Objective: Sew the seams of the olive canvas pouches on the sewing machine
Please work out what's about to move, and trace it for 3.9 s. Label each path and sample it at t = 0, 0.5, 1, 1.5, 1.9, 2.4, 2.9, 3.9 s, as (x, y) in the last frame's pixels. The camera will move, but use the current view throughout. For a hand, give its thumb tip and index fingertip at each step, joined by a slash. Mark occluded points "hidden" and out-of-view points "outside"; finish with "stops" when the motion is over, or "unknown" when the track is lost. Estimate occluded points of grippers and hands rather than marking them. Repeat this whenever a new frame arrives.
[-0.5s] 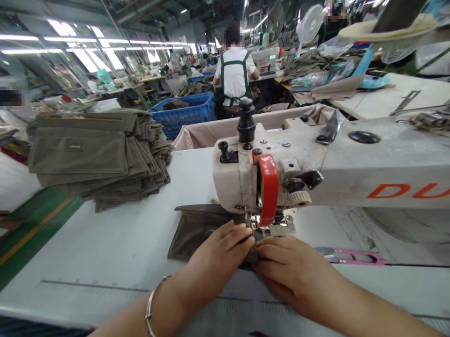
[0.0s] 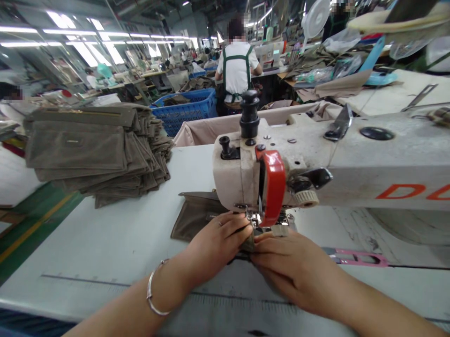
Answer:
olive canvas pouch: (212, 223) (215, 223) (213, 216) (213, 198) (213, 195) (199, 242) (228, 285) (225, 278)
left hand: (244, 241)/(256, 233) (244, 251)/(255, 248) (244, 250)/(252, 248) (246, 222)/(252, 221) (246, 215)/(252, 212) (244, 224)/(249, 224) (243, 245)/(255, 232) (198, 259)/(213, 235)
right hand: (264, 264)/(249, 264) (268, 260)/(253, 259) (270, 260)/(249, 250) (265, 244)/(252, 229) (264, 243)/(252, 229) (267, 245)/(253, 232) (273, 248)/(257, 244) (271, 252)/(252, 248)

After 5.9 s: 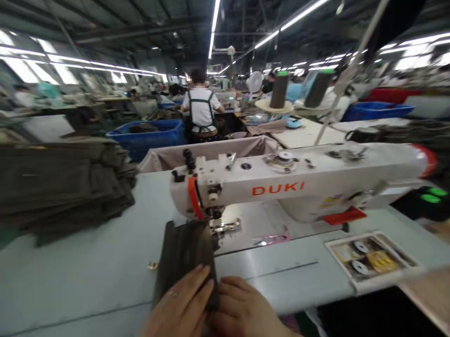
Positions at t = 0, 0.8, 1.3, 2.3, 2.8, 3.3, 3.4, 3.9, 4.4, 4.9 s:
olive canvas pouch: (186, 271) (187, 271) (183, 265) (185, 231) (183, 212) (183, 210) (183, 210) (173, 263) (174, 267) (175, 253)
left hand: (195, 312)/(212, 291) (203, 320)/(216, 307) (201, 308)/(209, 308) (200, 251)/(210, 249) (202, 230)/(209, 231) (201, 230)/(208, 229) (201, 230)/(207, 229) (203, 272)/(204, 248) (210, 284)/(218, 264) (208, 269)/(217, 255)
right hand: (208, 327)/(207, 317) (229, 323)/(217, 322) (219, 310)/(209, 309) (216, 262)/(204, 257) (216, 248)/(207, 245) (214, 247)/(205, 245) (214, 247)/(206, 246) (219, 253)/(208, 254) (222, 258)/(212, 262) (224, 250)/(210, 250)

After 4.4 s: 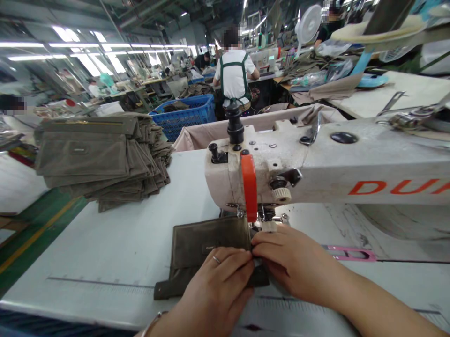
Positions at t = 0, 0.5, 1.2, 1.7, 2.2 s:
olive canvas pouch: (210, 256) (210, 241) (215, 212) (211, 217) (213, 209)
left hand: (251, 288)/(261, 267) (248, 269)/(260, 256) (237, 236)/(242, 228) (244, 239)/(251, 239) (242, 228)/(249, 226)
right hand: (266, 259)/(252, 261) (267, 250)/(249, 245) (269, 234)/(260, 226) (260, 242)/(253, 241) (260, 231)/(253, 232)

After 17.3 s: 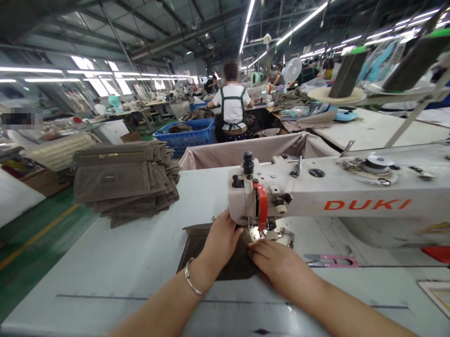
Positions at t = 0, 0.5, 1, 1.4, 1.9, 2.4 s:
left hand: (241, 229)/(244, 224) (242, 244)/(253, 237) (242, 244)/(252, 237) (243, 244)/(252, 238) (242, 274)/(256, 255) (247, 259)/(258, 247)
right hand: (258, 262)/(250, 258) (255, 259)/(246, 255) (257, 263)/(246, 258) (256, 264)/(246, 259) (285, 252)/(273, 246) (264, 284)/(250, 281)

